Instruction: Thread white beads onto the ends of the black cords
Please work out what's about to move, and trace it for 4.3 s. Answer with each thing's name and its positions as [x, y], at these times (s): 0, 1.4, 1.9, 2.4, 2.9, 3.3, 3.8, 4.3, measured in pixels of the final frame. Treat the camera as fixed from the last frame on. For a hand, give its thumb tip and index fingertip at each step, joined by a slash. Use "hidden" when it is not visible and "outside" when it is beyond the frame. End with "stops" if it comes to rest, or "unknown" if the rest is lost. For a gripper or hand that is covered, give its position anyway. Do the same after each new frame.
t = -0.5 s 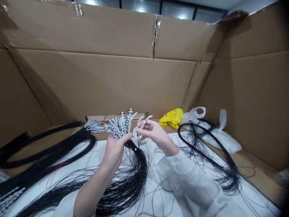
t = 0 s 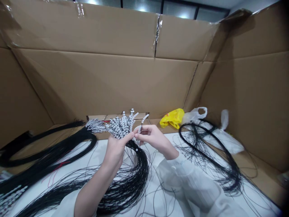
bundle of black cords with white beads: [135, 151] [132, 148] [131, 150] [132, 151] [133, 149] [128, 148] [124, 145] [126, 138]
left hand: [136, 132]/[133, 125] [130, 131]/[125, 130] [135, 133]/[128, 124] [130, 130]/[125, 130] [133, 131]/[128, 126] [129, 129]/[127, 122] [123, 128]/[119, 127] [126, 126]/[128, 126]
right hand: [133, 136]/[133, 135] [135, 139]/[132, 140] [134, 143]/[130, 141] [161, 154]/[159, 153] [133, 136]/[134, 136] [127, 132]/[133, 125] [122, 154]/[124, 140] [128, 137]/[128, 147]

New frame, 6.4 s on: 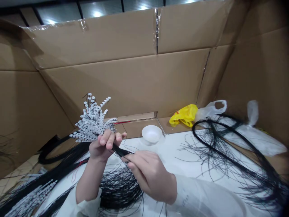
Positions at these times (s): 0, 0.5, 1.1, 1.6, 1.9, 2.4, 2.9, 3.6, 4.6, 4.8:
bundle of black cords with white beads: [122, 153] [109, 159] [126, 169] [126, 167] [129, 160] [131, 152] [133, 151] [135, 150] [146, 164] [148, 166]
left hand: [102, 138]/[99, 144] [71, 131]/[82, 146] [111, 139]/[106, 151] [111, 134]/[109, 143] [117, 127]/[119, 132] [129, 134]/[129, 121] [130, 133]/[130, 125] [131, 132]/[132, 128] [139, 139]/[140, 150] [139, 138]/[145, 147]
right hand: [130, 164]/[123, 160] [121, 198]/[130, 190] [158, 114]/[153, 119] [239, 97]/[244, 104] unknown

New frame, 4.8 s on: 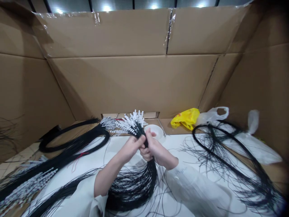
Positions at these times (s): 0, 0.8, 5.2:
bundle of black cords with white beads: [150, 162] [146, 166] [108, 146]
left hand: [144, 135]/[147, 144] [140, 126]/[142, 134] [99, 177]/[94, 183]
right hand: [146, 127]/[143, 146] [136, 129]/[137, 144] [149, 118]/[150, 116]

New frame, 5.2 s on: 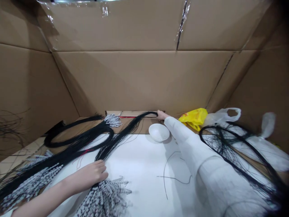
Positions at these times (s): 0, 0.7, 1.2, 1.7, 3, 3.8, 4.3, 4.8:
bundle of black cords with white beads: [113, 143] [112, 145] [111, 145] [107, 157] [107, 161] [99, 158] [99, 156] [103, 153]
left hand: [104, 175]/[100, 180] [100, 179]/[98, 186] [102, 176]/[101, 178] [81, 183]/[100, 173] [93, 213]/[91, 187] [86, 179]/[88, 175] [87, 180]/[87, 172] [88, 182]/[88, 173]
right hand: [155, 117]/[155, 115] [153, 120]/[153, 118] [154, 118]/[154, 113] [173, 163]/[161, 152] [169, 178]/[164, 168] [96, 173]/[87, 170] [92, 171]/[88, 171] [90, 172]/[88, 170]

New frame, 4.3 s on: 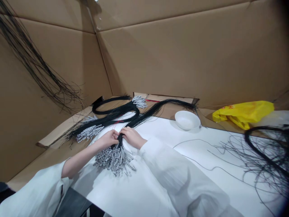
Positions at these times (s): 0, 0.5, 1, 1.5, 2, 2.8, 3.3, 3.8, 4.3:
bundle of black cords with white beads: [129, 127] [131, 125] [133, 130] [135, 133] stops
single black cord: [190, 140] [190, 140] [190, 140] [190, 140] [200, 149] [200, 152] [191, 158] [197, 153] [195, 156]
single black cord: [214, 168] [214, 168] [201, 166] [191, 164] [193, 163] [207, 153] [200, 158] [206, 150] [202, 159]
left hand: [119, 141]/[119, 136] [120, 142]/[120, 136] [121, 149]/[120, 135] [167, 161]/[163, 153] [166, 156]/[167, 158] [175, 161]/[174, 164] [174, 161]/[175, 166] [176, 159]/[176, 164] [184, 154]/[183, 160]
right hand: [122, 136]/[120, 135] [121, 136]/[119, 135] [142, 135]/[135, 125] [191, 162]/[191, 162] [189, 162]/[191, 161] [203, 157]/[199, 157] [199, 159]/[194, 159] [205, 153]/[202, 154] [201, 164]/[191, 163]

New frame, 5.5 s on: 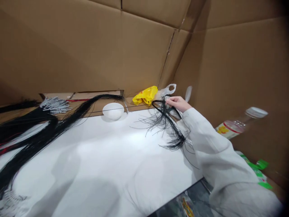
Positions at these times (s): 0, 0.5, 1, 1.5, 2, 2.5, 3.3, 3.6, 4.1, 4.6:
single black cord: [97, 113] [113, 129] [147, 161] [104, 123] [99, 132] [101, 133] [100, 132] [99, 133] [111, 145] [103, 179]
single black cord: [108, 111] [113, 125] [125, 160] [125, 152] [130, 149] [130, 149] [130, 148] [130, 149] [122, 149] [125, 149]
right hand: [165, 101]/[166, 105] [179, 91]/[177, 95] [136, 127]/[133, 131] [144, 113]/[137, 119] [145, 116]/[134, 123] [139, 130]/[139, 129] [147, 126]/[146, 127] [142, 125]/[140, 126] [116, 166]/[114, 165] [117, 166]/[111, 163]

